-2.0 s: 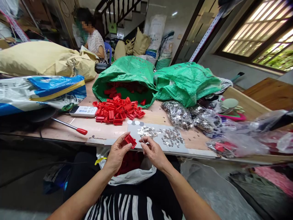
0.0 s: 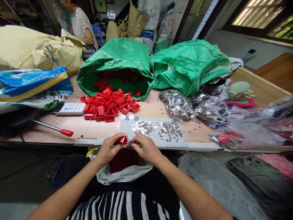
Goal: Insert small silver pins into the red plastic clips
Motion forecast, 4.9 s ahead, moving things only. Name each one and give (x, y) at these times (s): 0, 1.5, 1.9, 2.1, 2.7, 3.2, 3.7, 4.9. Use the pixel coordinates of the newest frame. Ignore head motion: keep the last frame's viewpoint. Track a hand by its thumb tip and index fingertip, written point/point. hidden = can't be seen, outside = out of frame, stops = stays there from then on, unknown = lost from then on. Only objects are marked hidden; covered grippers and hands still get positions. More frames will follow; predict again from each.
red plastic clip: (123, 141) (122, 142) (118, 147) (118, 148) (120, 148) (122, 153) hidden hidden
left hand: (125, 144)/(127, 137) (126, 146)/(126, 138) (115, 141)/(117, 142) (115, 143)/(118, 142) (116, 143)/(117, 144) (119, 150)/(116, 157) (121, 159)/(121, 152) (129, 166)/(127, 156)
right hand: (133, 144)/(130, 144) (132, 146)/(128, 143) (131, 151)/(126, 138) (125, 153)/(120, 141) (126, 146)/(120, 145) (125, 156)/(124, 148) (139, 119)/(138, 116) (133, 159)/(128, 159)

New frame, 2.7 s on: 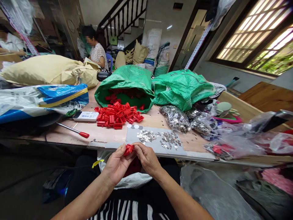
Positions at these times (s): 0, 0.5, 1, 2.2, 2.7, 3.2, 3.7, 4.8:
red plastic clip: hidden hidden hidden (133, 165) (132, 164) (132, 159) (131, 155) (130, 156)
left hand: (126, 145)/(127, 145) (128, 151)/(125, 157) (127, 164)/(126, 158) (135, 167)/(133, 159) (135, 166)/(130, 157) (133, 162)/(129, 155) (134, 159)/(131, 151) (132, 160)/(132, 152)
right hand: (135, 146)/(129, 147) (132, 158)/(131, 152) (144, 128)/(142, 125) (139, 161)/(135, 161) (163, 136)/(162, 135) (164, 133)/(162, 132) (143, 153)/(142, 154) (138, 156)/(139, 156)

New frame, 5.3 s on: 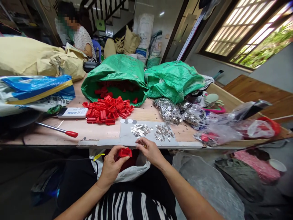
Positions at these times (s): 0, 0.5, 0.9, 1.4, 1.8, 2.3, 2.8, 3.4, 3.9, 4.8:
red plastic clip: (125, 153) (125, 151) (125, 150) (125, 148) (121, 142) (122, 142) stops
small metal tool with yellow handle: (141, 144) hidden hidden hidden (138, 137) (131, 146) (136, 140) (131, 145) stops
left hand: (128, 156)/(126, 148) (128, 154)/(124, 146) (129, 152)/(125, 145) (128, 150)/(124, 143) (122, 142)/(120, 133) (122, 141)/(122, 131) (127, 145)/(124, 136) (128, 146)/(129, 136) (127, 146)/(128, 138) (127, 147)/(127, 140)
right hand: (137, 146)/(136, 145) (140, 138)/(139, 137) (141, 137)/(139, 137) (141, 136)/(139, 134) (135, 137)/(134, 137) (127, 146)/(127, 147) (135, 142)/(131, 140) (135, 145)/(131, 145) stops

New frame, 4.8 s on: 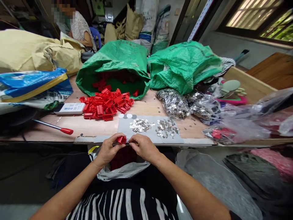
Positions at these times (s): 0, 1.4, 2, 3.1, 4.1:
red plastic clip: (121, 140) (118, 147) (117, 149) hidden hidden
left hand: (124, 144)/(125, 137) (116, 142)/(117, 142) (115, 143)/(117, 144) (116, 152)/(117, 149) (121, 160)/(123, 149)
right hand: (132, 144)/(129, 144) (125, 151)/(120, 141) (122, 148)/(120, 145) (113, 120)/(112, 116) (139, 134)/(137, 133)

